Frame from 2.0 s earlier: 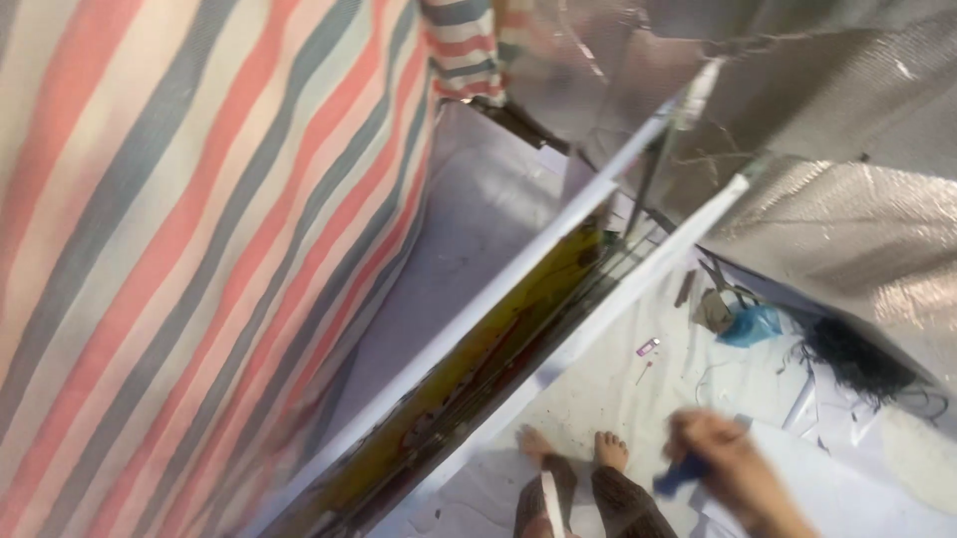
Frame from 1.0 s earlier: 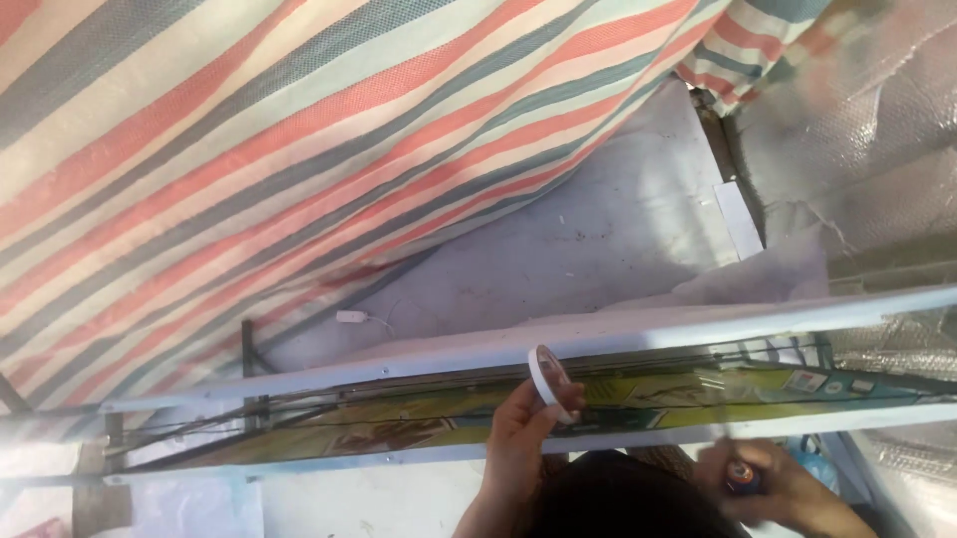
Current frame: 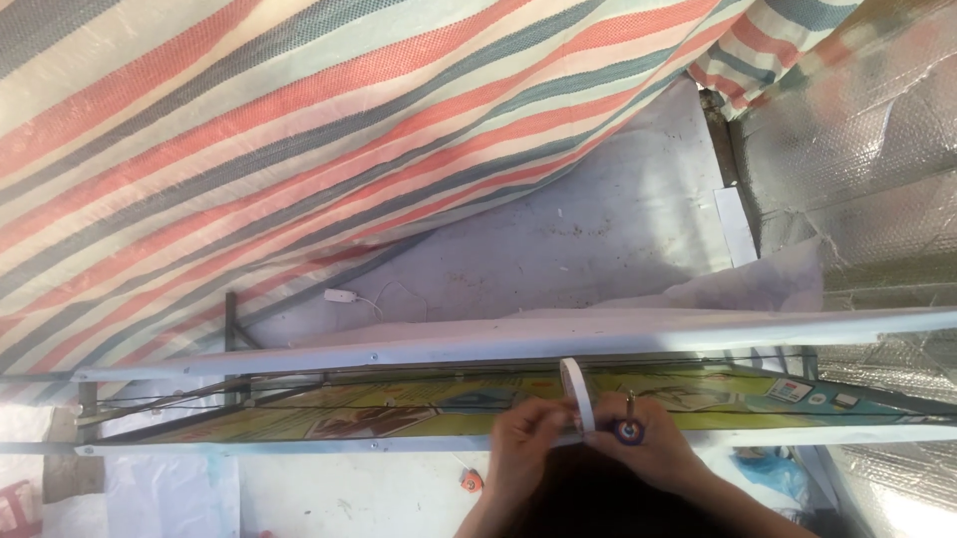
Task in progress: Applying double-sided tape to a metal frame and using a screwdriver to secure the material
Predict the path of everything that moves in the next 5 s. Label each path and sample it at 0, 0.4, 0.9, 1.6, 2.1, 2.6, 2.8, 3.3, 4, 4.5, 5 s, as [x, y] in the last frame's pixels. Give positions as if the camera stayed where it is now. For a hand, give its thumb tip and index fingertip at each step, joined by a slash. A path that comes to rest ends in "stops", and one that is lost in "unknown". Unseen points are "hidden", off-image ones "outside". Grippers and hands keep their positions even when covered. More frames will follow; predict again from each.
white double-sided tape roll: [577, 398] [564, 408] [548, 404] [585, 426] [583, 400] [549, 400] [560, 410] [601, 405] [614, 415] [619, 400] [603, 397]
blue and orange screwdriver: [630, 426] [620, 436] [630, 437] [649, 424] [661, 416] [667, 415] [670, 414] [677, 413] [695, 426] [696, 420] [669, 419]
left hand: [557, 422]/[573, 405] [588, 455]/[578, 418] [566, 445]/[574, 423] [580, 462]/[595, 456] [506, 400]/[488, 363] [580, 441]/[595, 428] [590, 453]/[591, 444] [515, 413]/[513, 400] [566, 415]/[565, 408] [433, 337]/[408, 338] [618, 451]/[613, 437]
right hand: [588, 443]/[582, 435] [581, 454]/[575, 443] [594, 437]/[591, 430] [606, 431]/[592, 402] [618, 439]/[605, 433] [608, 440]/[603, 424] [607, 432]/[602, 414] [630, 428]/[623, 435] [643, 440]/[632, 445] [645, 429]/[643, 439] [627, 431]/[616, 430]

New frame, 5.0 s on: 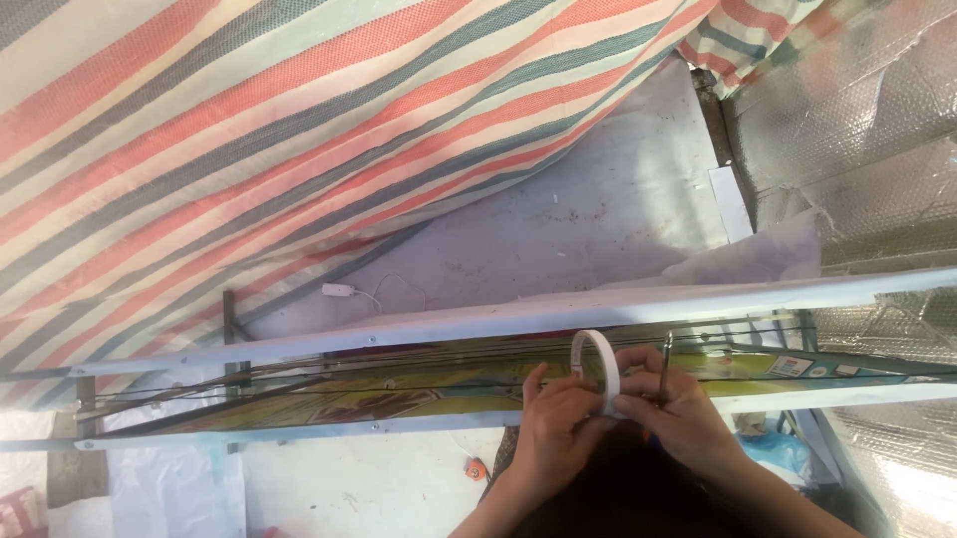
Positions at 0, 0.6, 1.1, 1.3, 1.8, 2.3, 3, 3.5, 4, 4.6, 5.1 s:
white double-sided tape roll: [595, 372] [564, 385] [562, 389] [565, 390] [564, 389] [572, 386] [580, 396] [586, 387] [470, 348] [551, 276] [562, 279]
blue and orange screwdriver: [661, 392] [622, 440] hidden hidden hidden [635, 394] [676, 387] [688, 367] [838, 338] [757, 364] [639, 321]
left hand: [610, 424]/[605, 410] [597, 423]/[596, 417] [592, 426]/[592, 422] [593, 427]/[593, 420] [592, 428]/[592, 423] [591, 425]/[595, 411] [598, 428]/[597, 427] [592, 416]/[602, 418] [510, 343]/[490, 340] [566, 319]/[577, 297] [570, 300]/[569, 302]
right hand: [620, 406]/[610, 405] [607, 409]/[604, 398] [603, 415]/[600, 399] [602, 417]/[604, 410] [605, 408]/[604, 405] [606, 412]/[608, 405] [635, 405]/[633, 396] [635, 391]/[645, 374] [798, 310]/[814, 297] [705, 343]/[726, 318] [601, 316]/[617, 306]

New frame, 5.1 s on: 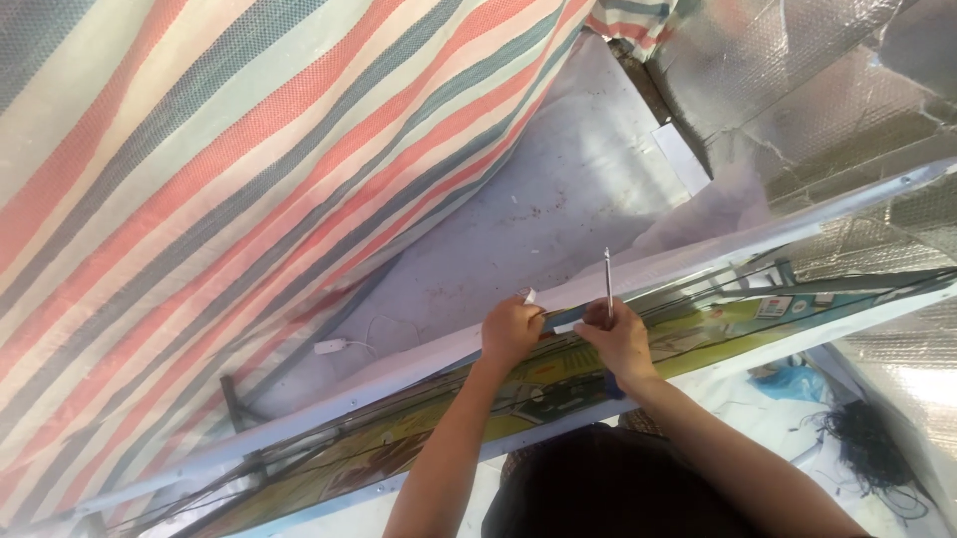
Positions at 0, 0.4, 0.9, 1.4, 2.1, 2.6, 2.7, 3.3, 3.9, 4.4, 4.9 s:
blue and orange screwdriver: [612, 321] [596, 309] [588, 304] [580, 305] [573, 306] [555, 359] [570, 353] [565, 361] [568, 354] [637, 353] [704, 360]
right hand: [574, 327]/[587, 312] [563, 320]/[577, 314] [563, 316]/[574, 314] [564, 319]/[574, 316] [569, 318]/[587, 303] [554, 348]/[549, 319] [573, 344]/[564, 310] [558, 351]/[545, 323] [567, 340]/[553, 316] [622, 326]/[614, 298] [693, 328]/[680, 301]

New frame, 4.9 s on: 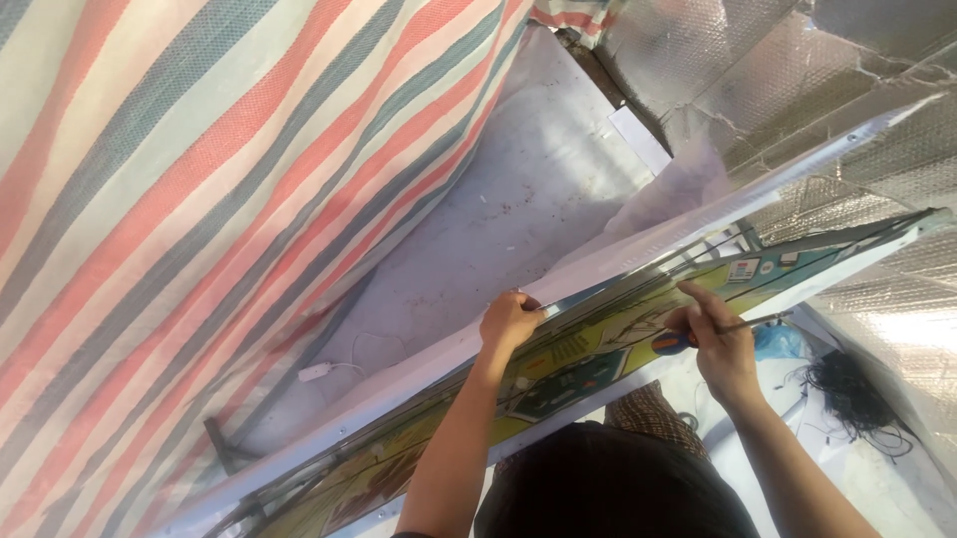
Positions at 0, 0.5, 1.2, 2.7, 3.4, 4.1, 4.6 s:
white double-sided tape roll: [516, 293] [518, 291] [502, 299] [512, 301] [504, 312] [526, 301] [504, 313]
blue and orange screwdriver: [703, 335] [724, 333] [740, 328] [725, 321] [717, 318] [709, 327] [702, 330]
left hand: [542, 316]/[540, 312] [541, 317]/[541, 308] [515, 330]/[519, 318] [538, 321]/[534, 316] [529, 336]/[530, 327] [551, 323]/[549, 313] [530, 339]/[525, 327]
right hand: [688, 305]/[671, 280] [709, 305]/[689, 284] [719, 300]/[699, 280] [700, 295]/[678, 284] [691, 295]/[669, 286] [679, 306]/[657, 299] [670, 312]/[649, 306]

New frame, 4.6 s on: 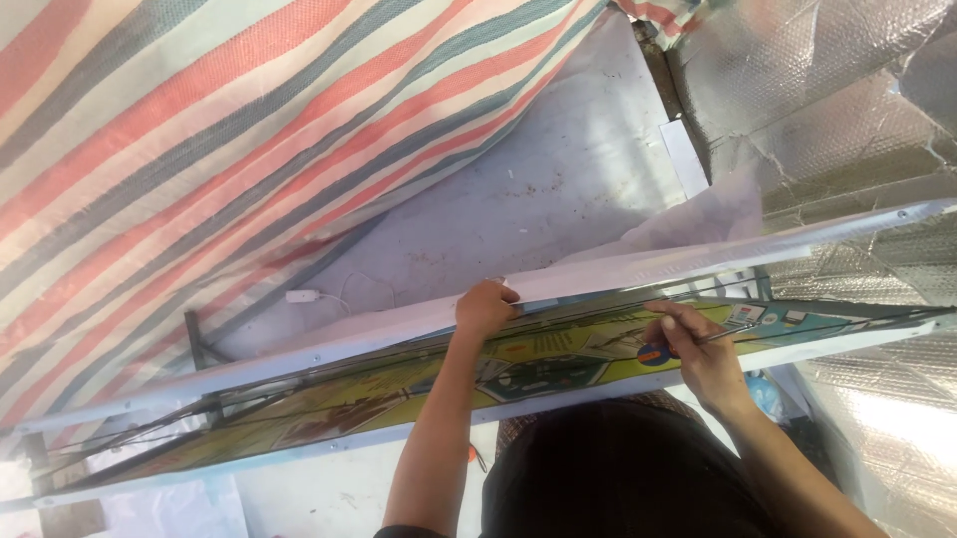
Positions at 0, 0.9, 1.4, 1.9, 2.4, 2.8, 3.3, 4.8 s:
white double-sided tape roll: [499, 282] [437, 286] [433, 279] stops
blue and orange screwdriver: [688, 344] [541, 317] [528, 303] [532, 300] [527, 317] [537, 309] [529, 310] [574, 290]
left hand: [517, 314]/[516, 301] [458, 306]/[460, 306] stops
right hand: [663, 318]/[643, 307] [511, 302]/[518, 303] [518, 297]/[518, 294] [518, 297]/[517, 292] [508, 303]/[513, 303] [515, 299]/[522, 298] [510, 297]/[513, 295] [547, 289]/[550, 288]

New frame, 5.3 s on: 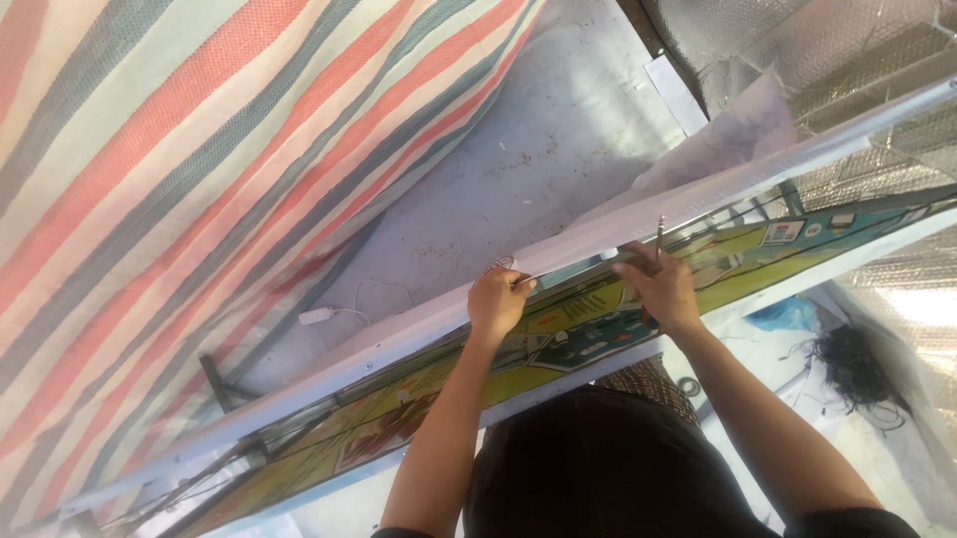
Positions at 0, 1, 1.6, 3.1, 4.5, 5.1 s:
white double-sided tape roll: [502, 266] [521, 254] [531, 258] [541, 252] [561, 241] [557, 244]
blue and orange screwdriver: [658, 265] [634, 328] [656, 264] [652, 254] [647, 253] [605, 297]
left hand: [528, 288]/[527, 287] [545, 283]/[547, 289] [558, 281]/[554, 285] [577, 268]/[565, 260] [591, 264]/[584, 247] [588, 270]/[578, 254]
right hand: [615, 266]/[621, 250] [612, 320]/[601, 312] [624, 245]/[627, 264] [624, 243]/[627, 268] [623, 245]/[622, 273] [612, 294]/[591, 256]

